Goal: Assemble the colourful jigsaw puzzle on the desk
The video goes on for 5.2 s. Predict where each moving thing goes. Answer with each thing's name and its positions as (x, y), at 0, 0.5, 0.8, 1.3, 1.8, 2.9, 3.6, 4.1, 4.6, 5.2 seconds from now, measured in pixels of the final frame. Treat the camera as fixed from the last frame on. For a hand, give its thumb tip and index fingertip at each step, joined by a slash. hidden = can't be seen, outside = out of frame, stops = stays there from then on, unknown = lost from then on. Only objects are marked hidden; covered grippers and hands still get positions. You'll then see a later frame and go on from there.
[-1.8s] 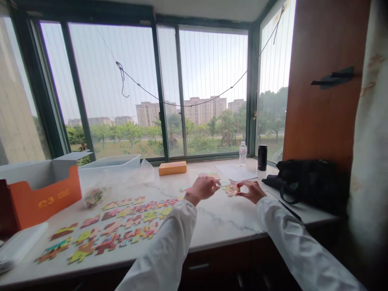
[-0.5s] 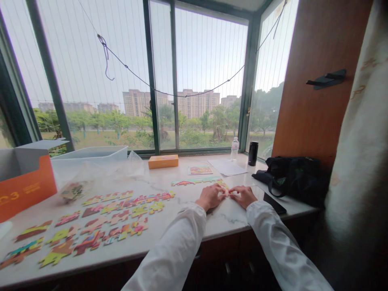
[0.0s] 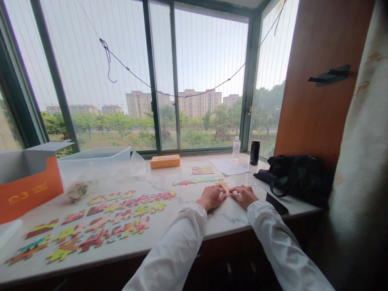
yellow corner jigsaw piece: (128, 194) (128, 194) (128, 194) (128, 194) (128, 194) (127, 198) (134, 188) (183, 190) (232, 197) (233, 198)
left hand: (227, 196)/(228, 196) (228, 197)/(226, 192) (228, 196)/(227, 192) (229, 196)/(227, 194) (230, 196)/(228, 188) (123, 202)/(127, 193) (127, 195)/(132, 188) (179, 196)/(182, 184) (233, 204)/(232, 195) (235, 203)/(231, 199)
right hand: (231, 195)/(229, 194) (231, 194)/(230, 191) (231, 194)/(229, 190) (230, 194)/(228, 191) (232, 191)/(228, 186) (147, 199)/(148, 200) (137, 195)/(140, 185) (184, 198)/(184, 188) (236, 201)/(234, 194) (235, 200)/(234, 197)

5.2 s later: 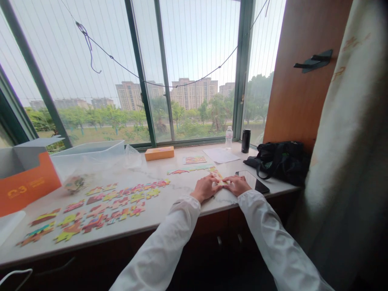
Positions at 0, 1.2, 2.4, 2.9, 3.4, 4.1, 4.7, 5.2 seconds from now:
left hand: (223, 187)/(220, 183) (221, 188)/(221, 184) (220, 187)/(220, 185) (221, 187)/(220, 186) (222, 186)/(221, 186) (216, 187)/(213, 185) (149, 201)/(150, 212) (150, 202)/(152, 212)
right hand: (223, 185)/(223, 182) (224, 184)/(221, 182) (224, 183)/(222, 184) (224, 182)/(222, 181) (223, 183)/(223, 181) (227, 180)/(225, 178) (228, 178)/(232, 183) (229, 178)/(234, 183)

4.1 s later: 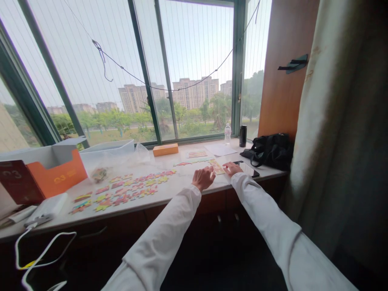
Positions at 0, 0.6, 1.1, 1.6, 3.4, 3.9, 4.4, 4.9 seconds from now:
left hand: (214, 172)/(212, 171) (160, 183)/(162, 192) (161, 184)/(163, 192) (163, 186)/(164, 193) (164, 190)/(165, 200) (166, 193)/(167, 202) (153, 192)/(160, 198) (115, 185)/(119, 179)
right hand: (225, 168)/(223, 167) (225, 166)/(229, 171) (226, 167)/(231, 171) (226, 168)/(232, 173) (227, 170)/(233, 174) unknown

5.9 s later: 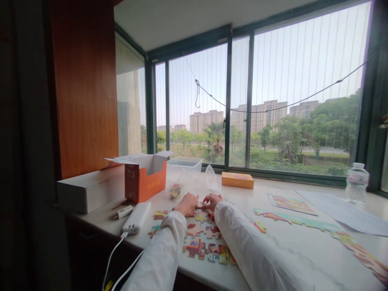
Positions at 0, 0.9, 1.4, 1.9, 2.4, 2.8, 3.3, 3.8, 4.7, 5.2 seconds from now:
yellow and orange edge jigsaw piece: (201, 204) (291, 223) (368, 261) (386, 278) (383, 275) (386, 278) (375, 274) (373, 274) (376, 282) (376, 282)
left hand: (195, 207)/(199, 200) (287, 229)/(284, 212) (364, 271)/(362, 257) (383, 287)/outside (387, 289)/outside (386, 284)/outside (370, 277)/(376, 263) (369, 277)/(376, 263) (356, 257)/(362, 249) (220, 202)/(221, 199)
right hand: (201, 209)/(204, 204) (297, 233)/(293, 222) (380, 270)/(368, 256) outside/(378, 269) outside/(379, 271) outside/(381, 270) outside/(380, 277) outside/(375, 277) outside/(382, 274) outside

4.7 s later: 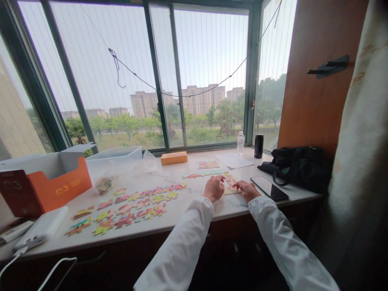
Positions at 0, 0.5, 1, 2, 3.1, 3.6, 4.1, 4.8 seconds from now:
yellow patterned jigsaw piece: (120, 192) (120, 192) (120, 192) (127, 193) (196, 189) (212, 194) (212, 192) (217, 190)
left hand: (222, 185)/(226, 180) (149, 183)/(152, 181) (115, 201)/(118, 192) (120, 196)/(125, 187) (194, 195)/(193, 188) (212, 200)/(210, 191) (209, 197)/(209, 188) (217, 194)/(214, 189)
right hand: (242, 188)/(233, 188) (241, 189)/(235, 188) (185, 187)/(178, 190) (130, 196)/(133, 188) (200, 197)/(200, 189) (216, 201)/(216, 191) (217, 196)/(217, 188) (222, 187)/(220, 184)

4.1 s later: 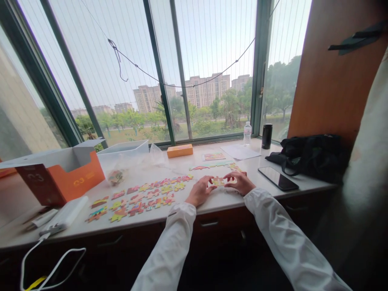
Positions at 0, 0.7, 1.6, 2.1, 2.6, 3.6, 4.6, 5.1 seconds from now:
left hand: (215, 187)/(215, 179) (223, 184)/(220, 180) (223, 185)/(223, 181) (224, 185)/(221, 182) stops
right hand: (224, 186)/(224, 179) (228, 178)/(226, 175) (228, 179)/(226, 178) (229, 179)/(226, 179) (227, 179)/(226, 179) (229, 183)/(228, 182) stops

